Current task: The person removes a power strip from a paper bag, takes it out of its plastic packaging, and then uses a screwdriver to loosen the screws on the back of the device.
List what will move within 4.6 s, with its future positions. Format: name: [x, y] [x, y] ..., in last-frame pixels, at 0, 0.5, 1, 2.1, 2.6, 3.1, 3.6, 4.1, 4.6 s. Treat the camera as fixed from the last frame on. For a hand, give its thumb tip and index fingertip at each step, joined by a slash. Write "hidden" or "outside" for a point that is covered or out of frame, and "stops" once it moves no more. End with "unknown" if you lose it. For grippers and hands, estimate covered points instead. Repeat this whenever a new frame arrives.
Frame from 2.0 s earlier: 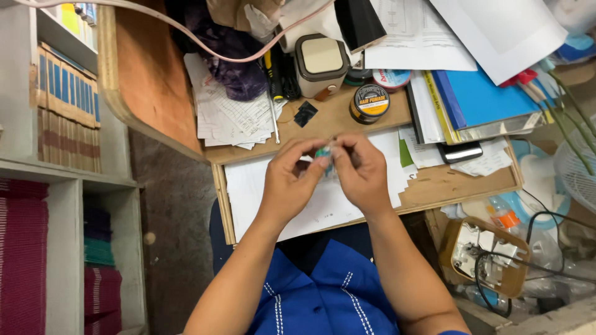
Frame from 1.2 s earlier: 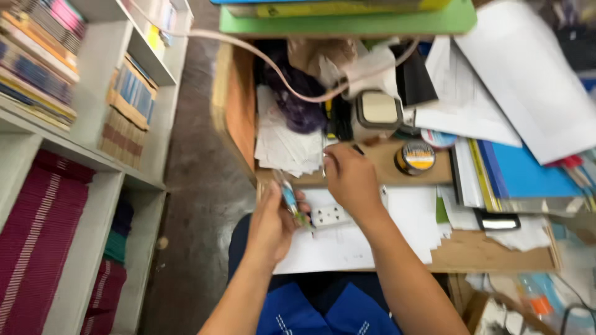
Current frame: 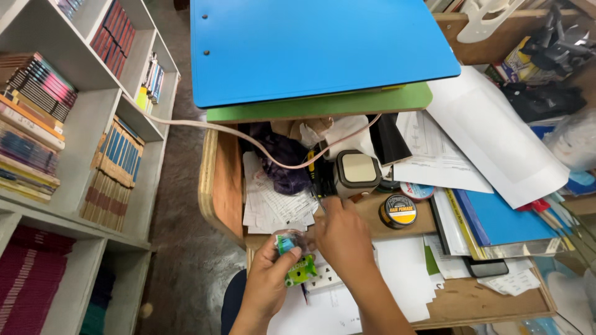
small blue plug: [286, 245] [296, 243] [311, 259] hidden [311, 250] [326, 248] [316, 254] [322, 249] [327, 244]
clear wrapper with green label: [298, 262] [309, 269] [328, 293] [341, 271] [328, 278] [329, 274] [330, 274] [312, 261] [342, 268]
metal screwdriver shaft: hidden [338, 240] [345, 284] hidden [321, 237] [336, 242] [349, 247] [360, 251] [370, 260]
left hand: [299, 249]/[300, 238] [309, 244]/[312, 248] [312, 258]/[317, 245] [320, 250]/[338, 252] [301, 231]/[318, 241] [339, 260]/[321, 232] [308, 250]/[323, 254] [300, 230]/[314, 225] [321, 239]/[327, 231]
right hand: [326, 222]/[325, 207] [353, 261]/[343, 244] [360, 306]/[346, 286] [342, 252]/[328, 221] [338, 244]/[326, 220] [348, 246]/[342, 242] [340, 248]/[329, 252] [347, 256]/[343, 248] [355, 244]/[352, 243]

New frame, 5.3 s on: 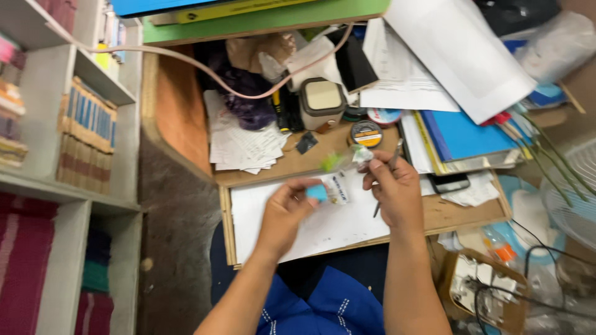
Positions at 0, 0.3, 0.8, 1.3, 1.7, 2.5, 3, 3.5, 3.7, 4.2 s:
small blue plug: [317, 193] [362, 211] stops
clear wrapper with green label: [346, 159] [385, 155] [380, 187] [387, 197] stops
metal screwdriver shaft: [387, 177] [423, 176] [417, 183] [436, 187] [362, 181] [313, 151] [323, 152] [317, 158] [310, 181] [314, 203]
black and yellow screwdriver handle: [279, 110] [279, 110] [279, 110] [279, 110] [279, 110] [279, 110] [275, 102] [278, 143] [265, 152] [254, 167]
white power strip in plastic packaging: [331, 191] [331, 191] [331, 191] [339, 197] [313, 201] [287, 208] stops
left hand: [316, 198]/[311, 180] [358, 218]/[367, 207] [352, 226]/[358, 214] [322, 213]/[324, 196] [301, 223]/[297, 187] [279, 117]/[276, 110] [279, 122]/[269, 99] [275, 167]/[270, 142] [272, 175]/[274, 141] [264, 181]/[259, 157]
right hand: [373, 160]/[370, 155] [407, 165]/[410, 159] [407, 178]/[408, 180] [420, 183]/[421, 178] [364, 187]/[361, 177] [314, 162]/[312, 148] [324, 163]/[321, 149] [320, 169]/[315, 157] [309, 189]/[302, 174] [311, 207]/[304, 195]

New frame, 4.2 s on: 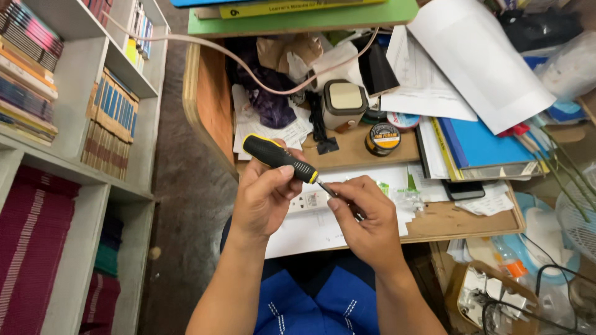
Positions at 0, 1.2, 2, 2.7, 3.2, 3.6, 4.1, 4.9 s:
metal screwdriver shaft: [335, 195] [330, 193] hidden hidden [376, 201] [374, 202] [354, 207] [359, 195]
black and yellow screwdriver handle: [279, 158] [284, 162] [319, 162] [360, 151] [402, 133] [419, 129] [388, 137] [405, 117]
white power strip in plastic packaging: [309, 200] [309, 200] [311, 202] [297, 191] [312, 184] [331, 173] [318, 176] [329, 172]
left hand: [289, 170]/[285, 148] [298, 164]/[297, 157] [304, 220]/[305, 191] [301, 208]/[282, 173] [294, 213]/[278, 161] [281, 200]/[276, 159] [326, 201]/[315, 156] [303, 191]/[328, 179]
right hand: [331, 199]/[326, 186] [316, 191]/[315, 169] [332, 182]/[332, 163] [341, 173]/[346, 153] [362, 157]/[370, 143] [377, 147]/[384, 141] [344, 158]/[352, 148] [352, 139]/[366, 124]

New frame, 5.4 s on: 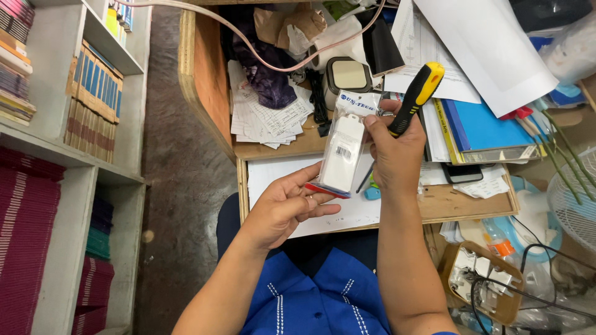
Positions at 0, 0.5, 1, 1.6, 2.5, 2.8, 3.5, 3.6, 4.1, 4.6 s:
metal screwdriver shaft: [365, 179] [367, 177] [364, 178] [355, 191] [352, 195] [348, 192] [354, 191] [355, 191] [359, 190] [351, 192]
black and yellow screwdriver handle: [416, 99] [439, 113] [438, 121] [410, 122] [370, 130] [371, 128] [376, 122] [374, 122] [401, 128] [412, 123]
white power strip in plastic packaging: [343, 152] [341, 147] [336, 150] [332, 164] [316, 166] [319, 168] [327, 181] [325, 184] [314, 149] [328, 175]
left hand: [314, 207]/[331, 165] [303, 174]/[295, 167] [299, 173]/[290, 165] [313, 165]/[305, 143] [312, 133]/[312, 134] [315, 139]/[316, 135] [324, 144]/[319, 135] [325, 143]/[319, 136] [334, 146]/[326, 139] [332, 152]/[319, 118]
right hand: [369, 117]/[385, 105] [382, 121]/[401, 108] [380, 128]/[398, 114] [361, 139]/[368, 136] [338, 147]/[342, 141] [334, 146]/[341, 143] [340, 138]/[345, 145] [338, 136]/[342, 143] [352, 139]/[361, 128] [365, 133]/[365, 135]

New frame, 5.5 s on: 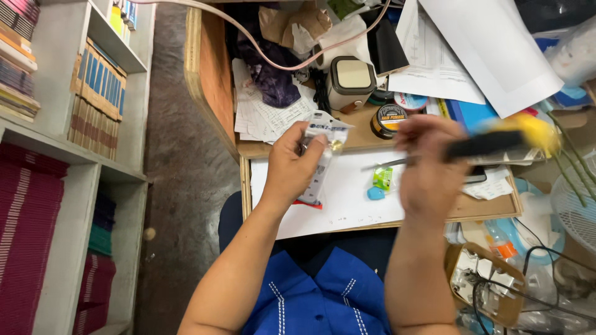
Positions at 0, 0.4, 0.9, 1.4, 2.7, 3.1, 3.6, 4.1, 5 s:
metal screwdriver shaft: [386, 165] [371, 130] [311, 155] [308, 148] [336, 165] [337, 158] hidden hidden [350, 146]
black and yellow screwdriver handle: [503, 141] [434, 215] [335, 245] [342, 240] [372, 255] [362, 240] [374, 242] [376, 249] [350, 227]
white power strip in plastic packaging: [316, 167] [303, 154] [289, 144] [289, 136] [336, 143] [343, 144] [338, 141] [295, 125] [315, 156]
left hand: [324, 138]/[327, 131] [303, 116]/[311, 114] [284, 105]/[286, 98] [281, 105]/[291, 100] [318, 141]/[338, 129] [327, 139]/[339, 133] [325, 140]/[343, 128] [301, 132]/[309, 110] [322, 158]/[323, 143]
right hand: [438, 128]/[412, 118] [386, 168]/[383, 152] [318, 237]/[310, 172] [326, 192]/[311, 165] [339, 173]/[323, 148] [335, 166]/[337, 184] [345, 163]/[338, 172] [336, 172]/[328, 143] [332, 157]/[328, 150]

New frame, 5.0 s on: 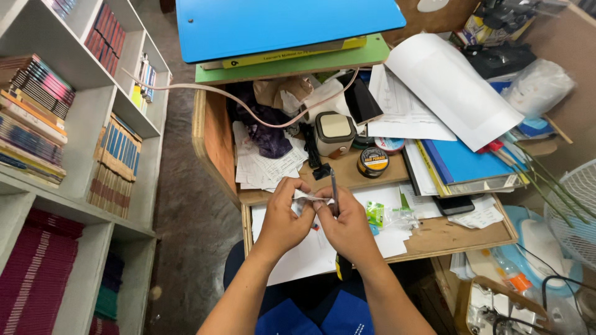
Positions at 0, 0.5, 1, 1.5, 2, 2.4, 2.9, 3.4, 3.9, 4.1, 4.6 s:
metal screwdriver shaft: [334, 191] [341, 193] [346, 191] [372, 182] [357, 179] [345, 170] [337, 169] [339, 179] [337, 180] [341, 177] [346, 161]
black and yellow screwdriver handle: [342, 266] [344, 262] [323, 261] [336, 244] [346, 248] [346, 249] [342, 244] [338, 254] [345, 252] [348, 248] [339, 237]
white power strip in plastic packaging: [304, 202] [310, 202] [313, 195] [317, 192] [314, 195] [315, 192] [309, 193] [313, 190] [311, 188] [313, 188] [312, 197]
left hand: [311, 203]/[310, 189] [310, 205]/[306, 193] [296, 184]/[304, 177] [304, 185]/[305, 182] [321, 210]/[320, 195] [324, 207]/[322, 208] [305, 205]/[303, 209] [310, 206]/[304, 201] [314, 203]/[307, 205] [313, 201]/[304, 204] [305, 205]/[297, 211]
right hand: [320, 202]/[316, 196] [321, 204]/[318, 198] [321, 199]/[318, 200] [338, 187]/[345, 174] [328, 190]/[328, 189] [326, 187]/[327, 192] [323, 176]/[320, 183] [311, 192]/[317, 200] [312, 191]/[318, 204] [317, 186]/[321, 198] [325, 174]/[321, 182]

